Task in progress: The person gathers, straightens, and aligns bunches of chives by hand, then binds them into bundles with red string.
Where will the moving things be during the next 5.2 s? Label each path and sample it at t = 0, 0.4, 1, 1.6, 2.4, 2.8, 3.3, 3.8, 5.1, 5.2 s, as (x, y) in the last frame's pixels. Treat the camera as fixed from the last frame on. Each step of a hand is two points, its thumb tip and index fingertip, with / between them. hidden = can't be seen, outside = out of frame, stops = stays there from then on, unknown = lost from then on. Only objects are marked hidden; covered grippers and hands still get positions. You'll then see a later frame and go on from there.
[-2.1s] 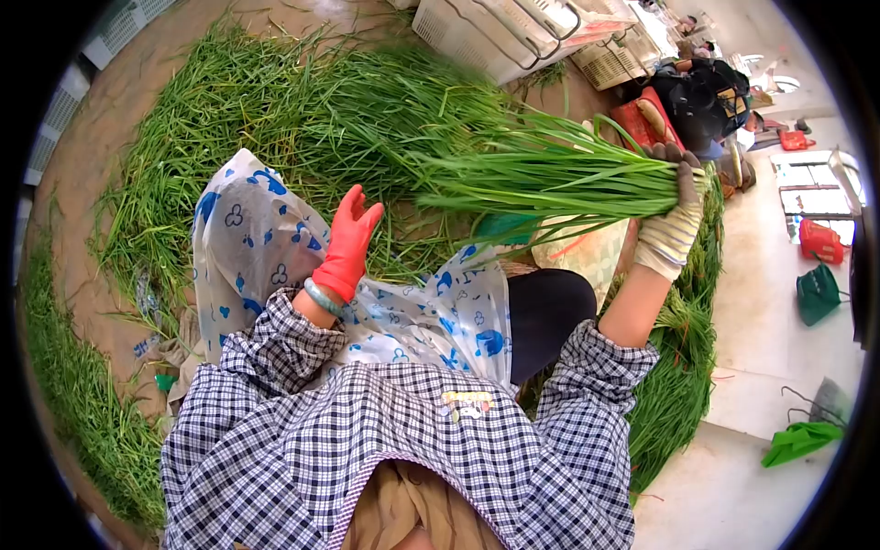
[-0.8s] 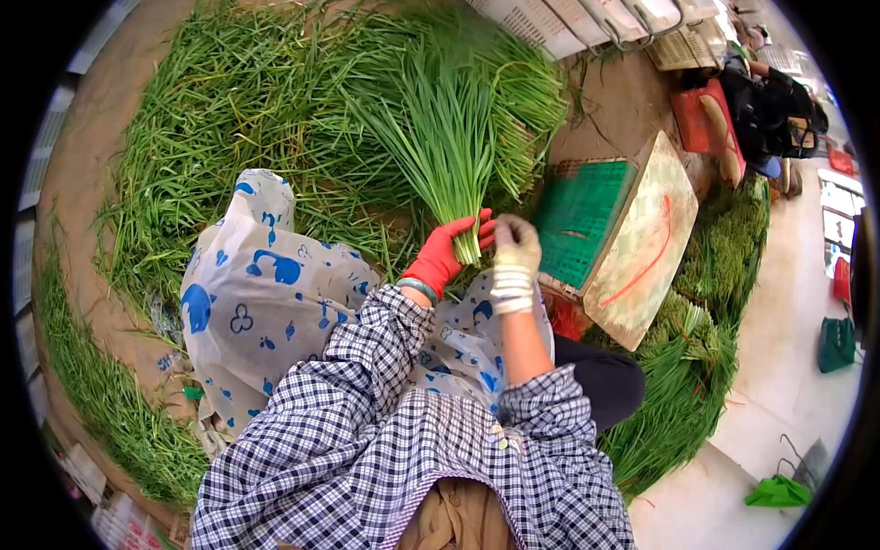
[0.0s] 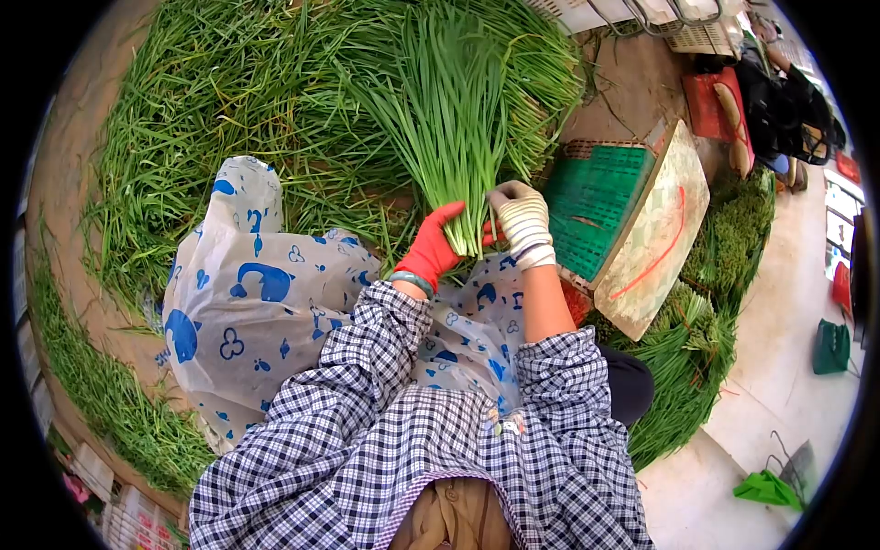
small bunch of green chives: (457, 151) (457, 153) (452, 151) (453, 142) (454, 141) (458, 143) (455, 144) (450, 140) (443, 133) (445, 141)
left hand: (456, 202)/(481, 200) (454, 200)/(482, 198) (449, 198)/(472, 196) (472, 211)/(483, 206) (450, 193)/(478, 199) (451, 192)/(487, 199) (453, 194)/(490, 207) (473, 215)/(469, 200) (476, 207)/(473, 204) (474, 207)/(476, 208)
right hand: (489, 190)/(489, 197) (494, 198)/(495, 198) (474, 211)/(483, 204) (485, 169)/(488, 169) (469, 187)/(468, 189) (461, 205)/(479, 204) (464, 213)/(475, 206) (461, 229)/(470, 233) (464, 114)/(466, 108) (434, 67)/(446, 43)

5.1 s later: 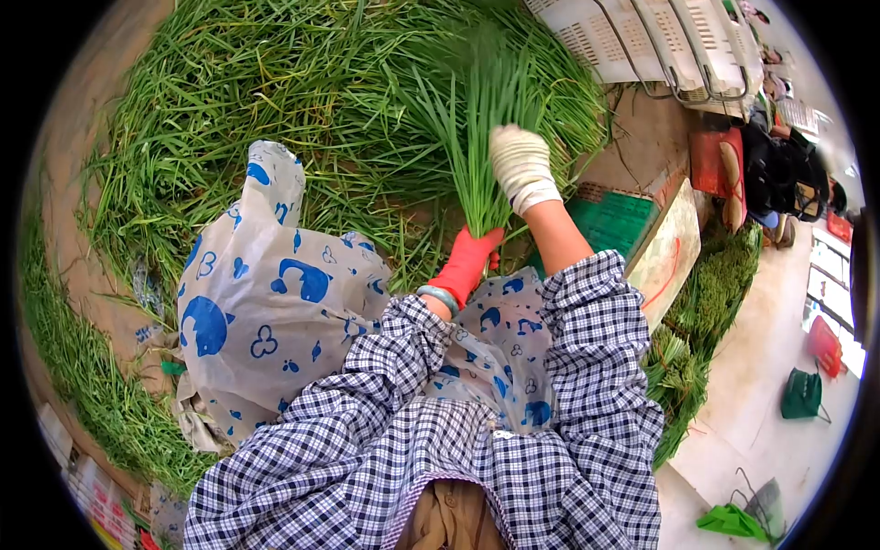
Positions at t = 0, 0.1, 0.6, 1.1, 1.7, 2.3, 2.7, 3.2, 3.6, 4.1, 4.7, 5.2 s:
small bunch of green chives: (480, 158) (482, 166) (543, 158) (510, 171) (506, 182) (507, 184) (499, 178) (502, 184) (500, 179) stops
left hand: (500, 234)/(496, 230) (499, 233)/(499, 234) (508, 254)/(494, 212) (518, 247)/(511, 231) (514, 267)/(513, 236) (506, 245)/(517, 239) (506, 260)/(514, 244) (507, 253)/(515, 248) (500, 250)/(512, 249) (502, 242)/(512, 245) (510, 257)/(516, 245) (514, 245)/(520, 241)
right hand: (506, 145)/(508, 140) (498, 99)/(511, 78) (492, 216)/(518, 197) (526, 222)/(523, 217) (532, 225)/(539, 227) (521, 253)/(540, 228) (496, 249)/(516, 239) (528, 237)/(534, 237) (510, 239)/(519, 238) (472, 267)/(483, 259) (506, 226)/(514, 226) (421, 282)/(421, 262)

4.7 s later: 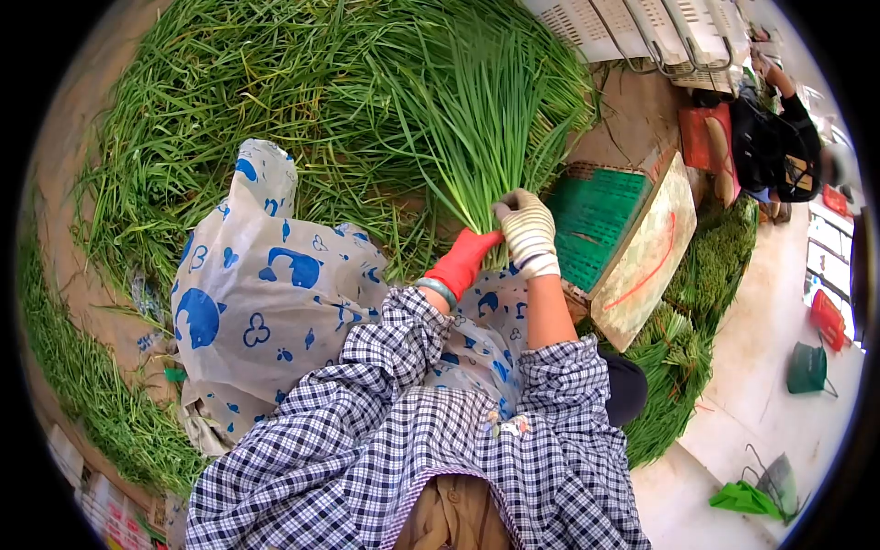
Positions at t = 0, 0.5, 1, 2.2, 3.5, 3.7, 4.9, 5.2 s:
small bunch of green chives: (484, 154) (488, 155) (493, 145) (487, 139) (486, 158) (497, 136) (612, 278) (649, 353)
left hand: (504, 237)/(508, 226) (506, 225)/(513, 221) (502, 269)/(498, 224) (504, 267)/(492, 217) (495, 231)/(498, 209) (490, 222)/(500, 212) (503, 404)/(533, 395) (764, 478)/(709, 350)
right hand: (497, 206)/(505, 206) (414, 264)/(412, 244) (491, 195)/(490, 186) (483, 170)/(486, 154) (503, 179)/(503, 180) (455, 193)/(454, 185) (522, 364)/(521, 378) (714, 328)/(730, 279)

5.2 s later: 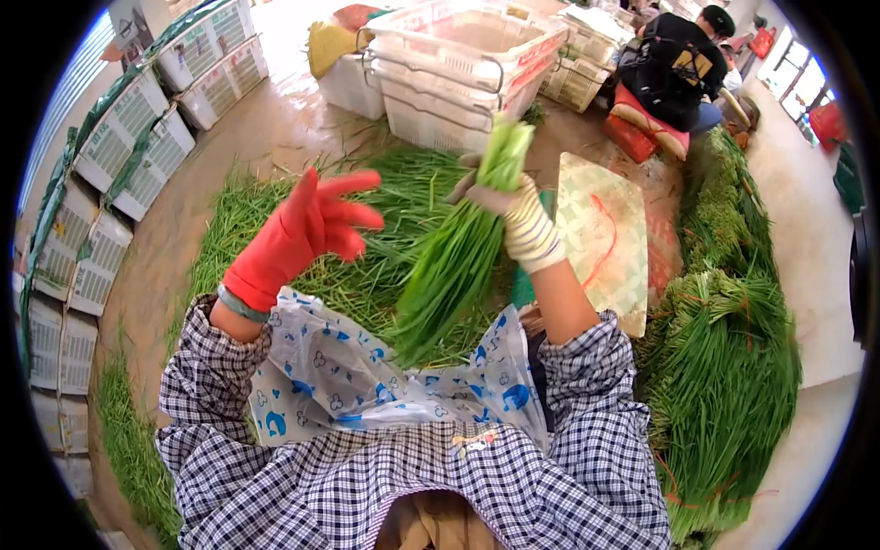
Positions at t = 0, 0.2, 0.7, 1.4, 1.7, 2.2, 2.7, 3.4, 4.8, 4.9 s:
small bunch of green chives: (461, 247) (460, 251) (455, 284) (447, 275) (421, 273) (441, 256) (476, 203) (673, 245) (618, 243) (618, 243)
left hand: (315, 171)/(383, 192) (443, 171)/(457, 152) (455, 290)/(485, 274) (465, 296)/(483, 266) (434, 299)/(462, 264) (460, 280)/(468, 247) (465, 243)/(451, 186) (437, 313)/(430, 276) (449, 263)/(452, 265) (447, 261)/(455, 264)
right hand: (470, 191)/(465, 164) (490, 170)/(476, 151) (501, 183)/(484, 188) (476, 199)/(472, 193) (538, 177)/(540, 158) (566, 151)/(557, 155) (475, 168)/(493, 159) (624, 219)/(613, 209) (446, 244)/(456, 223) (449, 252)/(459, 223)

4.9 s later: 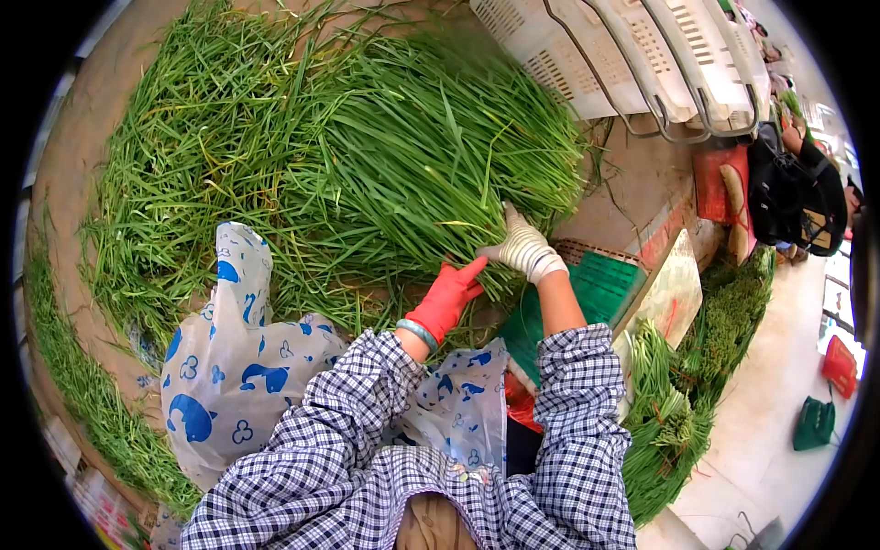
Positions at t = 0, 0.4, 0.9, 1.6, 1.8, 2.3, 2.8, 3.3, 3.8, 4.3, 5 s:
large bunch of green chives: (424, 195) (433, 198) (417, 202) (499, 235) (525, 263) (500, 350) (502, 364) (418, 511) (429, 493) (367, 529) (331, 497)
left hand: (471, 261)/(476, 258) (470, 255)/(465, 250) (415, 224)/(471, 216) (477, 346)/(490, 284) (484, 378)/(499, 312) (473, 397)/(495, 346) (410, 479)/(404, 432) (415, 484)/(453, 478) (401, 529)/(402, 519) outside/(340, 532) (267, 528)/(260, 505)
right hand: (482, 257)/(509, 206) (495, 223)/(517, 174) (467, 258)/(490, 206) (491, 302)/(501, 259) (490, 348)/(489, 305) (436, 383)/(446, 340) (483, 376)/(490, 363) (407, 535)/(397, 542) (515, 421)/(450, 375) (647, 291)/(634, 277) (617, 450)/(615, 416)

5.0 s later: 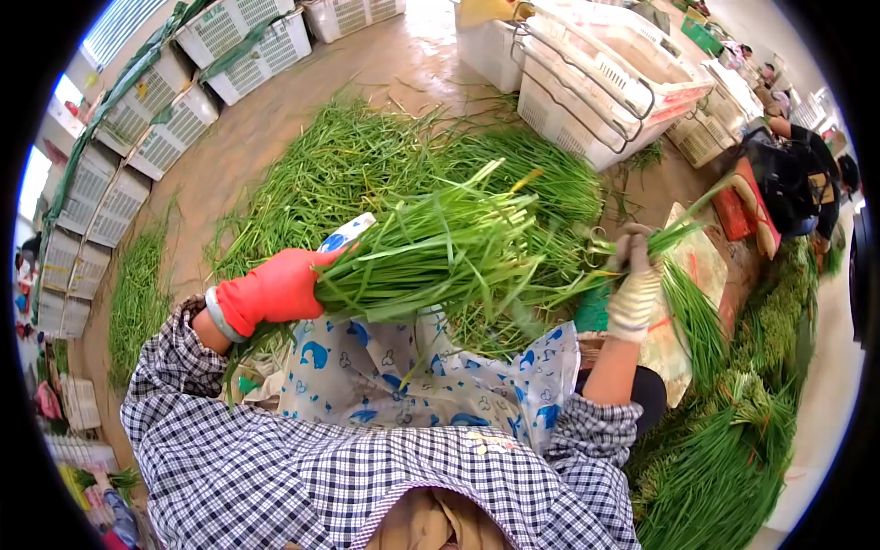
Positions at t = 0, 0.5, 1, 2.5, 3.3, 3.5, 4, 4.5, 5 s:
large bunch of green chives: (419, 258) (392, 284) (382, 296) (404, 288) (396, 312) (401, 313) (395, 285) (394, 279) (402, 277)
left hand: (337, 305)/(358, 260) (303, 286)/(360, 257) (309, 286)/(353, 263) (323, 295)/(336, 246) (324, 286)/(345, 259) (324, 287)/(345, 260) (322, 284)/(341, 246) (316, 291)/(339, 246) (321, 286)/(337, 240)
right hand: (629, 239)/(619, 228) (600, 239)/(583, 241) (461, 238)/(461, 238) (474, 311)/(462, 269) (467, 335)/(453, 300) (511, 315)/(504, 289) (465, 329)/(493, 305) (450, 279)/(442, 283) (579, 397)/(578, 367)

